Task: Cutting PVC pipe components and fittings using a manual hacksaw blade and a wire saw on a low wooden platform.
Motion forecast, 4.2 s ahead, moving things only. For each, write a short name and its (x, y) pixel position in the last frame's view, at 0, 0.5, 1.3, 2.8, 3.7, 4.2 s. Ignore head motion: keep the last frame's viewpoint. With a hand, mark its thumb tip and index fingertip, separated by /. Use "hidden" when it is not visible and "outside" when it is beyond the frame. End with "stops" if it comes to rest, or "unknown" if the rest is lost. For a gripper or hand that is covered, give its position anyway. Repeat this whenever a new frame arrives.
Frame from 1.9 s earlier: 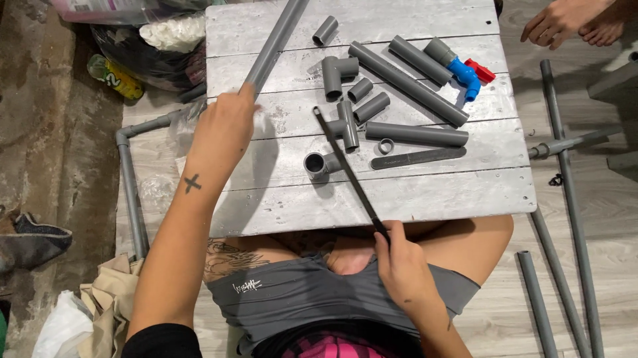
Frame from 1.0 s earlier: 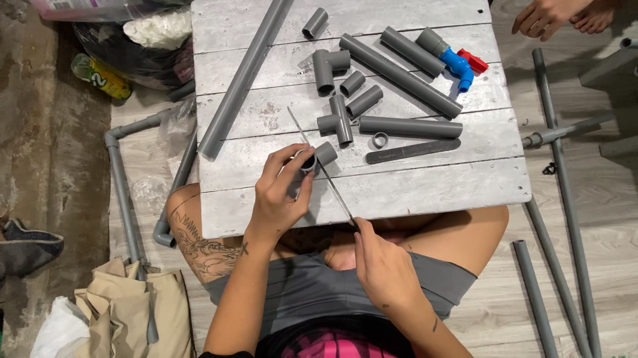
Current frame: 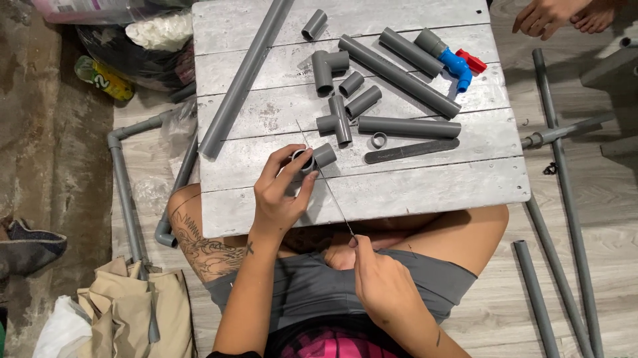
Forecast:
hacksaw blade with black taped handle: (328, 184) (317, 160) (314, 160) (312, 156) (324, 171) (324, 171)
left hand: (316, 173)/(312, 152) (309, 172)/(314, 153) (309, 162)/(310, 146) (312, 159)/(315, 145) (306, 164)/(316, 147) (314, 157)/(317, 144)
right hand: (361, 265)/(357, 243) (340, 253)/(347, 226) (346, 232)/(341, 223) (350, 228)/(345, 219) (352, 245)/(356, 235) (357, 242)/(350, 235)

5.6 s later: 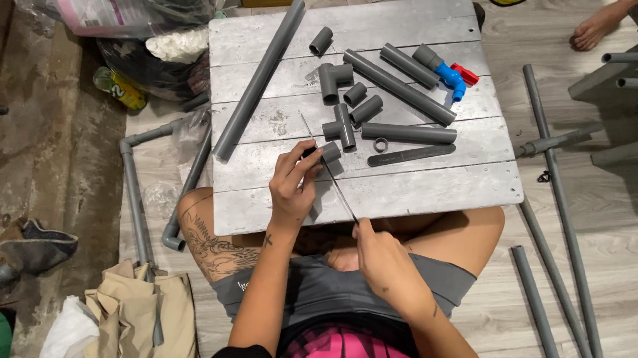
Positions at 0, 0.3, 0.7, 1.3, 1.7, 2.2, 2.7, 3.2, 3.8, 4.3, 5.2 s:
hacksaw blade with black taped handle: (332, 173) (309, 133) (325, 160) (330, 168) (320, 151) (306, 135) (320, 153) (334, 173) (327, 161) (310, 139) (327, 162)
right hand: (369, 242)/(362, 237) (344, 197)/(337, 192) (358, 225)/(356, 222) (366, 235)/(358, 230) (351, 214)/(351, 214) (342, 189)/(340, 192) (351, 211)/(347, 212) (367, 236)/(367, 231) (362, 224)/(362, 221) (343, 196)/(341, 194) (360, 220)/(361, 224)

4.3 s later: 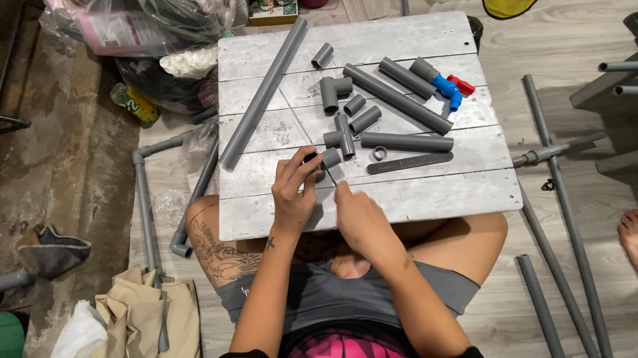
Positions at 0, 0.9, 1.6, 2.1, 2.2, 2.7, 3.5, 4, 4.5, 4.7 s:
hacksaw blade with black taped handle: (312, 145) (328, 167) (321, 154) (325, 166) (318, 154) (327, 165) (313, 138) (326, 158) (329, 166) (322, 153)
right hand: (342, 200)/(341, 199) (358, 223)/(359, 228) (353, 213)/(352, 213) (359, 223)/(359, 225) (352, 209)/(351, 212) (356, 220)/(358, 223) (344, 189)/(344, 191) (358, 213)/(357, 215) (358, 220)/(363, 224) (351, 207)/(353, 210)

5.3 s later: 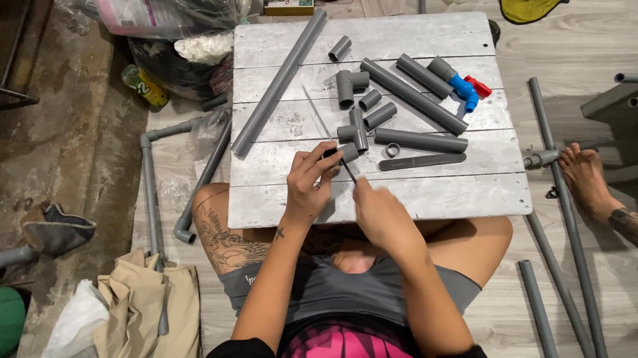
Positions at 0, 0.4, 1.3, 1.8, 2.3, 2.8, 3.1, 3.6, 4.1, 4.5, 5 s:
hacksaw blade with black taped handle: (332, 141) (337, 153) (325, 137) (326, 136) (338, 97) (343, 101) (330, 123) (323, 138) (321, 169) (354, 163) (372, 156)
grey PVC tee fitting: (338, 156) (337, 158) (336, 155) (339, 153) (325, 150) (320, 148) stops
left hand: (338, 162)/(344, 151) (337, 162)/(341, 150) (336, 161)/(341, 150) (339, 162)/(347, 151) (323, 155)/(330, 143) (333, 170)/(340, 159) (356, 191)/(353, 181) (346, 180)/(348, 183) (293, 141)/(301, 147) (219, 118)/(226, 127) (168, 140)/(196, 152)
right hand: (360, 198)/(361, 200) (365, 210)/(366, 212) (352, 181)/(355, 189) (356, 175)/(362, 192) (376, 156)/(369, 176) (372, 171)/(363, 188) (362, 189)/(353, 204) (358, 197)/(352, 219) (364, 216)/(364, 240) (392, 216)/(389, 236) (397, 204)/(395, 227)

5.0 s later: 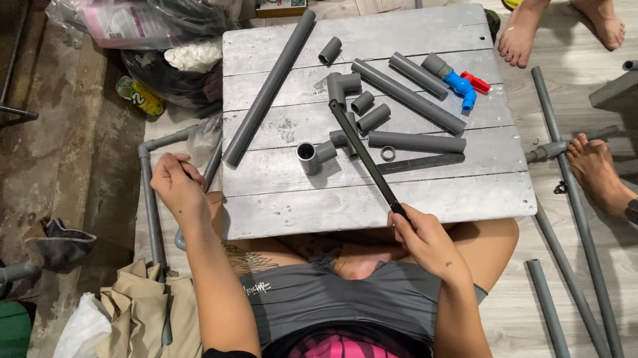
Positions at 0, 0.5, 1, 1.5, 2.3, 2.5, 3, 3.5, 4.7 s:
hacksaw blade with black taped handle: (368, 161) (385, 151) stops
grey PVC tee fitting: (312, 157) (312, 157) (314, 157) (317, 164) (322, 161) (322, 160) (321, 160) (320, 161) (327, 161)
left hand: (162, 153)/(190, 163) (277, 162)/(270, 141) (320, 171)/(309, 139) (328, 174)/(318, 150) (324, 175)/(316, 153) (323, 178)/(315, 152) (322, 178)/(315, 153) (322, 179)/(315, 153) (289, 169)/(288, 176)
right hand: (395, 209)/(394, 233) (401, 205)/(392, 218) (400, 201)/(390, 215) (398, 199)/(390, 213) (399, 196)/(395, 213) (398, 200)/(392, 208) stops

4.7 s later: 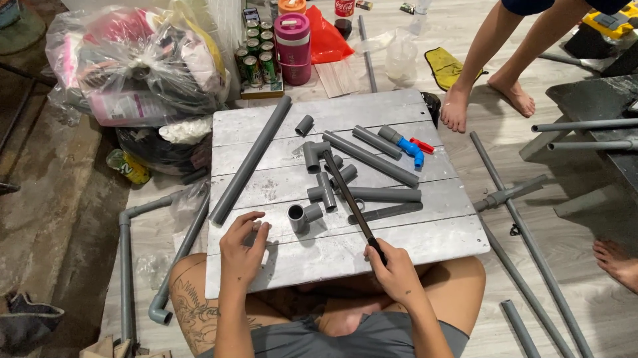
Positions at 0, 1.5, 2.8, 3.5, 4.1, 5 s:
hacksaw blade with black taped handle: (352, 203) (353, 204) (315, 208) (311, 212) (317, 206) (321, 208)
grey PVC tee fitting: (301, 218) (301, 218) (313, 207) (306, 216) stops
left hand: (267, 226)/(267, 233) (237, 229)/(249, 215) (309, 202)/(305, 191) (299, 204)/(297, 199) (307, 212)/(303, 204) (308, 213)/(305, 202)
right hand: (370, 252)/(367, 258) (370, 251)/(367, 259) (334, 263)/(330, 273) (331, 265)/(326, 275) (334, 259)/(328, 269) (341, 257)/(333, 273)

